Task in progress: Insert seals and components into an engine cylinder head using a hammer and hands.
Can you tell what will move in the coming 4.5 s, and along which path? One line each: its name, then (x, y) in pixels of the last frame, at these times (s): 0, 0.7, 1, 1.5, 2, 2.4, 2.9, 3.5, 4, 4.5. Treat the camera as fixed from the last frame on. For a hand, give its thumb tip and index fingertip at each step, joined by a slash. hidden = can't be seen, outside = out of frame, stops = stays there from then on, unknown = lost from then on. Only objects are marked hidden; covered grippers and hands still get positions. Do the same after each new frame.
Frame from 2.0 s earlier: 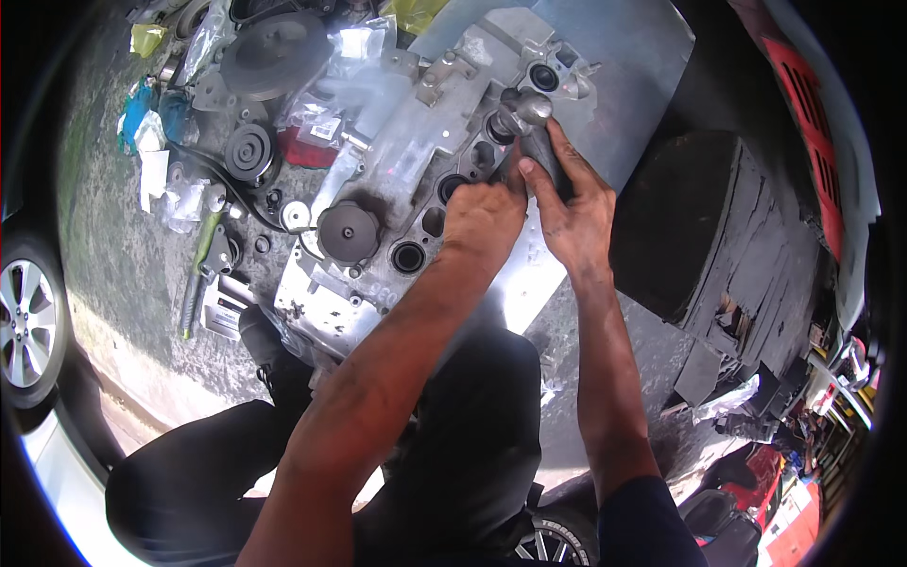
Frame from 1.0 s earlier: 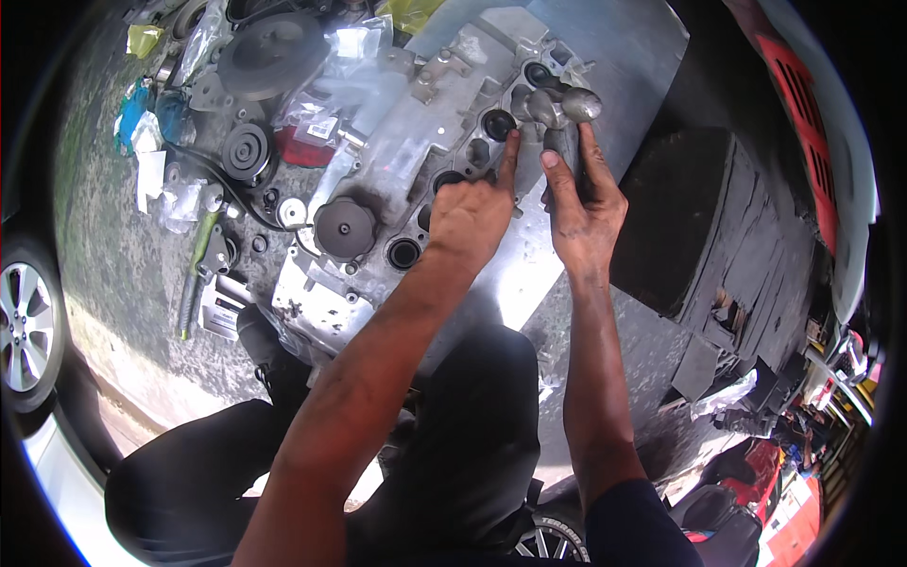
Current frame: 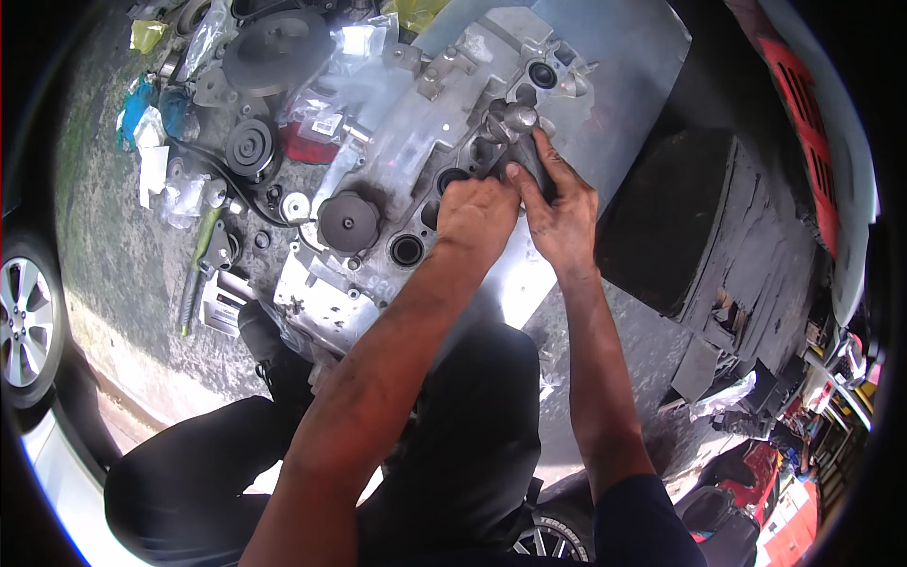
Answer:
ball-peen hammer with dark handle: (524, 145) (569, 139) (547, 138) (569, 148) (551, 139) (557, 137) (554, 140) (535, 156) (529, 162) (565, 188)
left hand: (500, 202)/(505, 168) (495, 194)/(508, 128) (483, 198)/(487, 127) (483, 164)/(494, 137) (489, 159)/(469, 115) (493, 150)/(475, 116) (489, 143)/(473, 117) (483, 120)/(492, 109) (484, 121)/(484, 113) (484, 124)/(494, 108)
right hand: (518, 163)/(547, 123) (552, 159)/(584, 129) (532, 157)/(558, 127) (555, 161)/(582, 141) (537, 157)/(570, 128) (535, 149)/(578, 112) (533, 156)/(567, 127) (515, 177)/(554, 139) (513, 182)/(553, 144) (544, 203)/(582, 175)

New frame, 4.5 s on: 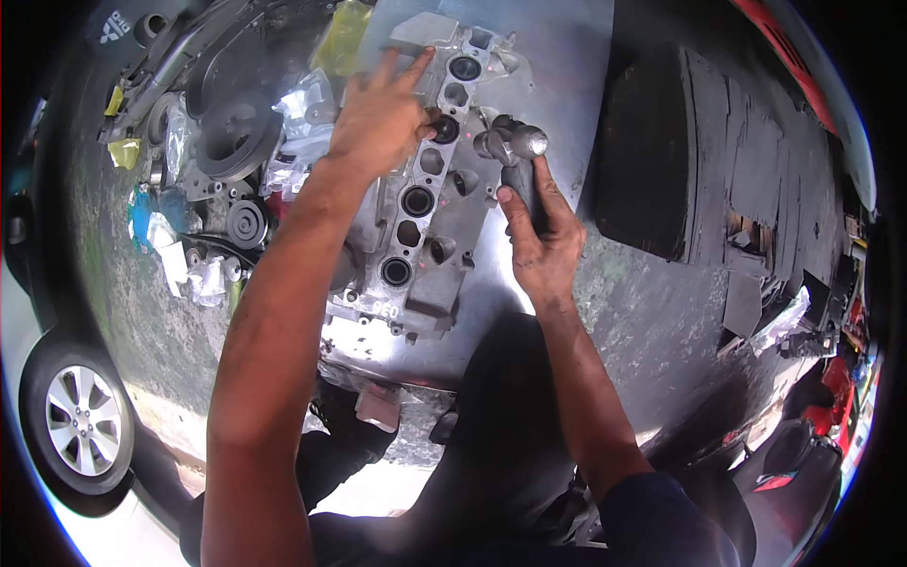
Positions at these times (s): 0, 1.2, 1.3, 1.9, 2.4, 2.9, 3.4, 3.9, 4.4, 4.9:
ball-peen hammer with dark handle: (517, 170) (487, 143) (523, 174) (554, 269) (553, 267) (553, 265) (445, 219) (452, 213) (440, 205) (491, 229)
black ring seal: (444, 129) (442, 133) (443, 132) (390, 195) (415, 200) stops
left hand: (429, 138)/(436, 119) (429, 146)/(435, 124) (432, 150)/(436, 123) (389, 218)/(368, 185) (414, 221)/(403, 189) stops
right hand: (500, 193)/(531, 151) (475, 165)/(503, 120) (507, 199)/(535, 156) (548, 286)/(564, 262) (547, 284)/(563, 260) (546, 284)/(560, 258) (443, 244)/(451, 188) (447, 237)/(457, 179) (442, 233)/(448, 179) (479, 252)/(504, 202)

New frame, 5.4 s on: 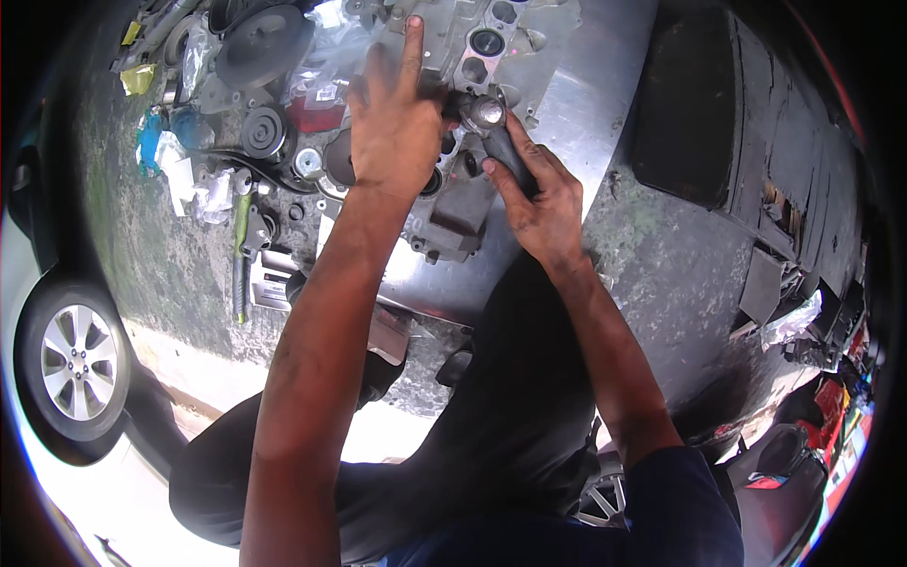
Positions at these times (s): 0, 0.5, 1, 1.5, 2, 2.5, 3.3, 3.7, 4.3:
ball-peen hammer with dark handle: (497, 139) (500, 136) (497, 136) (491, 144) (490, 146) (519, 153) (530, 139) (534, 139) (519, 119)
left hand: (441, 116)/(444, 94) (435, 123)/(437, 93) (430, 107)/(430, 99) (435, 97)/(438, 88) (422, 102)/(432, 93) (442, 98)/(438, 91) (458, 125)/(443, 97) (458, 123)/(443, 92) (476, 174)/(469, 135)
right hand: (486, 165)/(507, 109) (489, 162)/(512, 109) (487, 162)/(508, 109) (483, 167)/(506, 109) (477, 167)/(497, 108) (501, 167)/(538, 107) (514, 158)/(551, 110) (516, 162)/(554, 109) (505, 143)/(529, 91)

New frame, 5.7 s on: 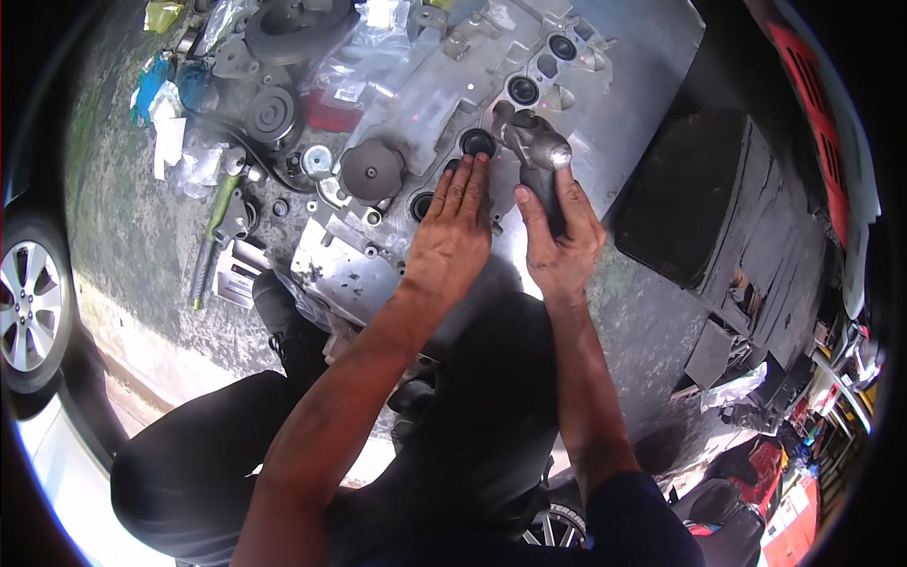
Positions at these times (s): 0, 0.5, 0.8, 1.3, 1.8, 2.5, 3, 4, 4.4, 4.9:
ball-peen hammer with dark handle: (537, 173) (568, 197) (522, 194) (505, 184) (513, 186) (511, 185) (503, 185) (508, 189) (508, 184) (494, 183)
left hand: (479, 217)/(479, 176) (485, 165)/(500, 138) (475, 116)/(485, 112) (483, 117)/(489, 110) (485, 120)/(494, 115) (474, 122)/(483, 115) (465, 126)/(473, 120) (473, 122)/(484, 115) (482, 118)/(485, 117) (475, 126)/(484, 126)
right hand: (521, 191)/(563, 144) (547, 216)/(580, 186) (505, 219)/(539, 173) (490, 204)/(519, 158) (497, 207)/(526, 167) (496, 205)/(524, 163) (493, 211)/(523, 163) (494, 206)/(524, 162) (493, 203)/(525, 165) (484, 207)/(513, 161)

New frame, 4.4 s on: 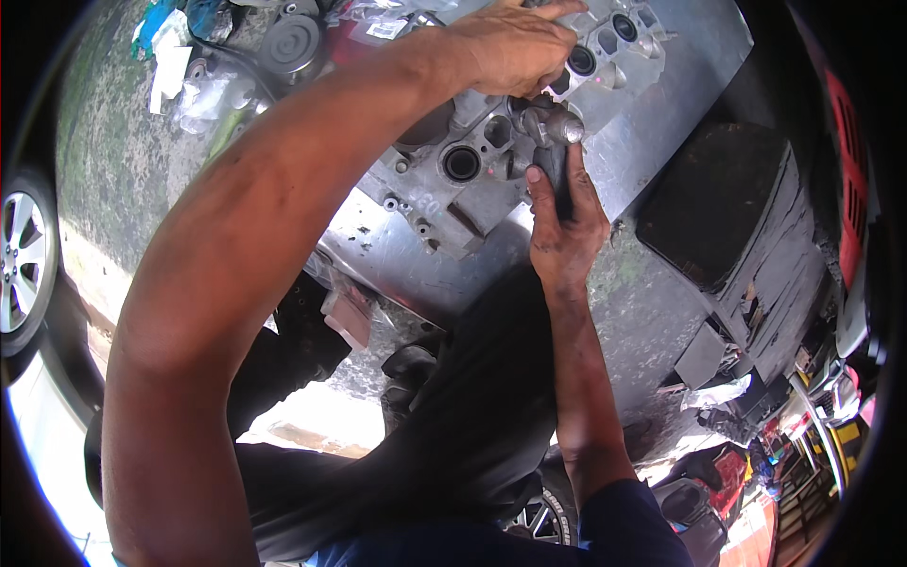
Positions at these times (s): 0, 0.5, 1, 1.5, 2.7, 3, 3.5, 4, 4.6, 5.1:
ball-peen hammer with dark handle: (551, 153) (538, 149) (601, 177) (604, 208) (595, 201) (594, 200) (597, 202) (598, 202) (607, 161) (594, 150)
left hand: (530, 79)/(533, 79) (521, 85)/(531, 87) (528, 91)/(532, 88) (523, 112)/(550, 84) (497, 100)/(538, 90) (488, 107)/(520, 83) (497, 119)/(531, 91) (495, 120)/(534, 96) (508, 123)/(503, 90) (508, 117)/(503, 91)
right hand: (533, 170)/(572, 136) (522, 173)/(561, 130) (567, 196)/(614, 165) (595, 221)/(613, 205) (584, 216)/(605, 196) (582, 216)/(605, 197) (587, 216)/(610, 197) (586, 215)/(610, 197) (581, 180)/(635, 142) (562, 156)/(626, 113)

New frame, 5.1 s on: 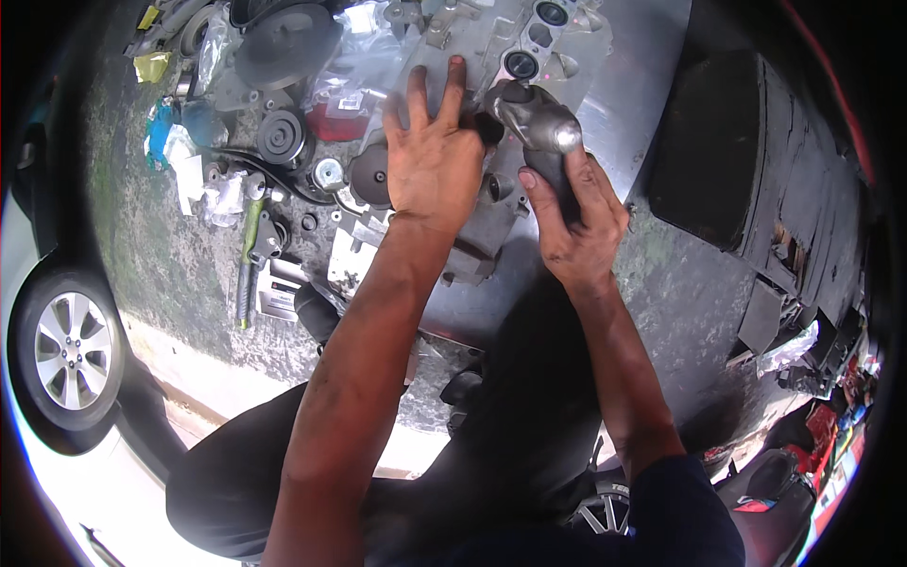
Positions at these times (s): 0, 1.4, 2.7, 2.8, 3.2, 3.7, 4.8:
ball-peen hammer with dark handle: (543, 156) (583, 174) (545, 169) (581, 176) (587, 166) (573, 173) (507, 143)
left hand: (479, 148)/(466, 125) (485, 151)/(471, 131) (470, 127)/(473, 107) (479, 126)/(473, 122) (504, 178)/(499, 131) (481, 170)/(482, 120) (517, 205)/(514, 169)
right hand: (520, 171)/(556, 110) (564, 196)/(602, 146) (527, 194)/(556, 143) (560, 198)/(599, 158) (570, 189)/(603, 151) (554, 197)/(586, 158) (508, 167)/(507, 111)

